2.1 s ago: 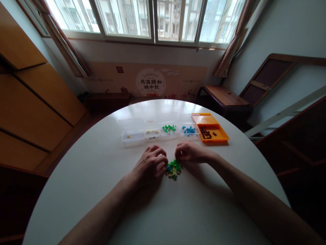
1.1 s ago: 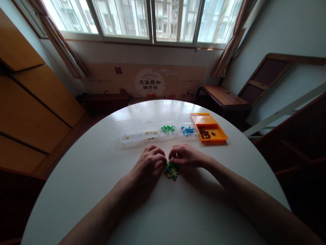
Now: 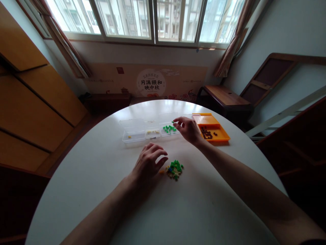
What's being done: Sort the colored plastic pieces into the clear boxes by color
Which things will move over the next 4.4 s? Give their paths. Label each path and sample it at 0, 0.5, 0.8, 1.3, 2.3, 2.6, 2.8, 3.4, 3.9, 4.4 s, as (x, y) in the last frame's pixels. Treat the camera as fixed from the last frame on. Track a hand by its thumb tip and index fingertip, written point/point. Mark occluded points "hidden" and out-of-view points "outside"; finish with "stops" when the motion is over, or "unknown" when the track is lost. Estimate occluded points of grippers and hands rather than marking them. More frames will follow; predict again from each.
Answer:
green plastic piece: hidden hidden hidden hidden hidden (166, 152) (166, 151) (168, 142) hidden hidden
left hand: (167, 157)/(167, 157) (164, 166)/(173, 164) (168, 166)/(174, 166) (170, 164)/(171, 166) (171, 163)/(172, 164) (164, 151)/(165, 151) (165, 151)/(165, 152) (163, 150)/(163, 152) (163, 152)/(165, 153) (167, 158)/(168, 161)
right hand: (174, 124)/(173, 123) (180, 135)/(178, 135) (179, 139)/(177, 139) (178, 141)/(176, 141) (178, 142)/(176, 143) (171, 150)/(169, 149) (169, 152)/(167, 154) (170, 142)/(168, 142) (175, 135)/(172, 133) (173, 145)/(171, 145)

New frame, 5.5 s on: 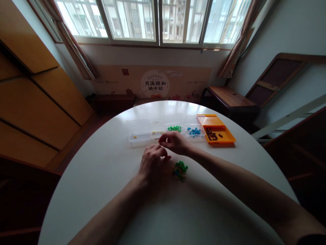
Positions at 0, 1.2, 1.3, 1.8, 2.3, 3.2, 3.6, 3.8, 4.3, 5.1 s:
yellow plastic piece: hidden hidden (168, 169) (171, 153) (170, 152) hidden hidden hidden hidden hidden
left hand: (168, 156)/(165, 158) (159, 148)/(159, 149) (160, 148)/(160, 150) (170, 155)/(169, 156) (169, 152)/(169, 154) (166, 150)/(167, 147) (172, 155)/(173, 153) (171, 154)/(171, 155) (146, 134)/(143, 129) (172, 165)/(175, 168)
right hand: (162, 143)/(160, 145) (171, 170)/(169, 172) (172, 167)/(170, 169) (176, 155)/(172, 154) (174, 155)/(171, 151) (172, 154)/(174, 152) (172, 153)/(175, 152) (172, 154)/(175, 153) (173, 155)/(173, 151) (179, 151)/(179, 149)

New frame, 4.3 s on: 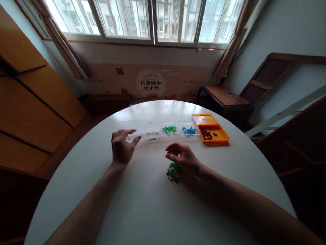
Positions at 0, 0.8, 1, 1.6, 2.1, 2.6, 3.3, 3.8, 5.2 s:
yellow plastic piece: hidden hidden hidden hidden (166, 160) (165, 156) (135, 134) hidden hidden
left hand: (138, 135)/(135, 131) (165, 167)/(168, 169) (164, 168)/(167, 169) (159, 164)/(163, 167) (167, 160)/(165, 160) (162, 155)/(163, 156) (134, 134)/(135, 133) (152, 147)/(155, 147) (138, 134)/(137, 133)
right hand: (166, 156)/(166, 152) (172, 152)/(172, 150) (172, 152)/(172, 150) (172, 168)/(168, 169) (167, 160)/(166, 160) (166, 158)/(166, 158) (170, 161)/(168, 163) (172, 169)/(167, 173) (167, 157)/(164, 154)

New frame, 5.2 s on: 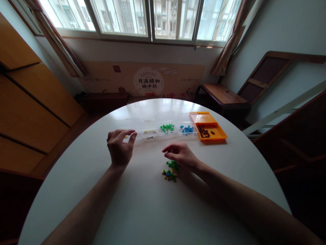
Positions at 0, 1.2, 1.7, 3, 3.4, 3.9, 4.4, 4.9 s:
green plastic piece: hidden hidden (167, 155) (166, 145) hidden hidden hidden hidden
green plastic piece: hidden hidden hidden hidden hidden hidden (170, 162) (165, 153)
left hand: (136, 133)/(134, 131) (164, 161)/(166, 164) (164, 154)/(164, 157) (156, 150)/(156, 153) (158, 154)/(158, 157) (167, 166)/(170, 167) (167, 160)/(167, 162) (162, 152)/(162, 153)
right hand: (164, 155)/(162, 153) (172, 154)/(170, 156) (170, 154)/(168, 156) (167, 146)/(166, 147) (170, 124)/(169, 121) (176, 140)/(173, 139) (171, 146)/(170, 147) (166, 155)/(167, 155)

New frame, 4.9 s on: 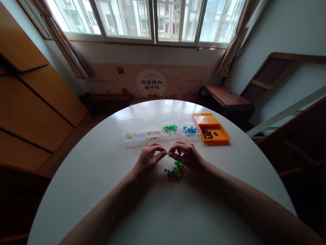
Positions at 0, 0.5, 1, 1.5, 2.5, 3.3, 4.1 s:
green plastic piece: (169, 153) (168, 151) (168, 144) hidden hidden hidden hidden
green plastic piece: hidden hidden hidden hidden (167, 152) (169, 140) hidden
left hand: (166, 152)/(166, 154) (166, 151)/(166, 153) (164, 150)/(165, 152) (165, 153)/(167, 154) (166, 151)/(167, 152) (166, 150)/(163, 152) (171, 169)/(181, 165)
right hand: (170, 155)/(170, 155) (168, 155)/(168, 151) (170, 145)/(169, 144) (175, 123)/(173, 122) (173, 149)/(170, 147) (171, 140)/(171, 142) (181, 136)/(179, 133)

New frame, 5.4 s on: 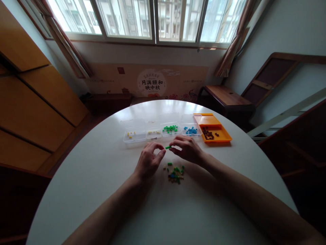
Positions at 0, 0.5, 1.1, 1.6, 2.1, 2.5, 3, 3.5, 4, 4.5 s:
green plastic piece: (170, 164) (170, 164) (167, 152) (166, 151) hidden hidden hidden hidden hidden hidden
small tan plastic piece: (164, 169) (164, 169) (164, 169) (164, 169) (164, 169) (164, 169) (165, 161) (166, 154) (164, 157) (154, 133)
left hand: (164, 150)/(164, 151) (164, 163)/(169, 161) (166, 153)/(166, 155) (165, 149)/(163, 154) (164, 149)/(162, 155) (160, 160)/(164, 159) (163, 165)/(163, 165) (165, 156)/(165, 157) (165, 156)/(161, 159) (164, 157)/(160, 159)
right hand: (170, 148)/(170, 147) (178, 137)/(175, 135) (168, 155)/(168, 153) (167, 153)/(169, 154) (172, 123)/(170, 120) (178, 141)/(175, 140) (175, 148)/(172, 147) (169, 156)/(165, 156) (166, 158)/(165, 158) (158, 135)/(155, 134)

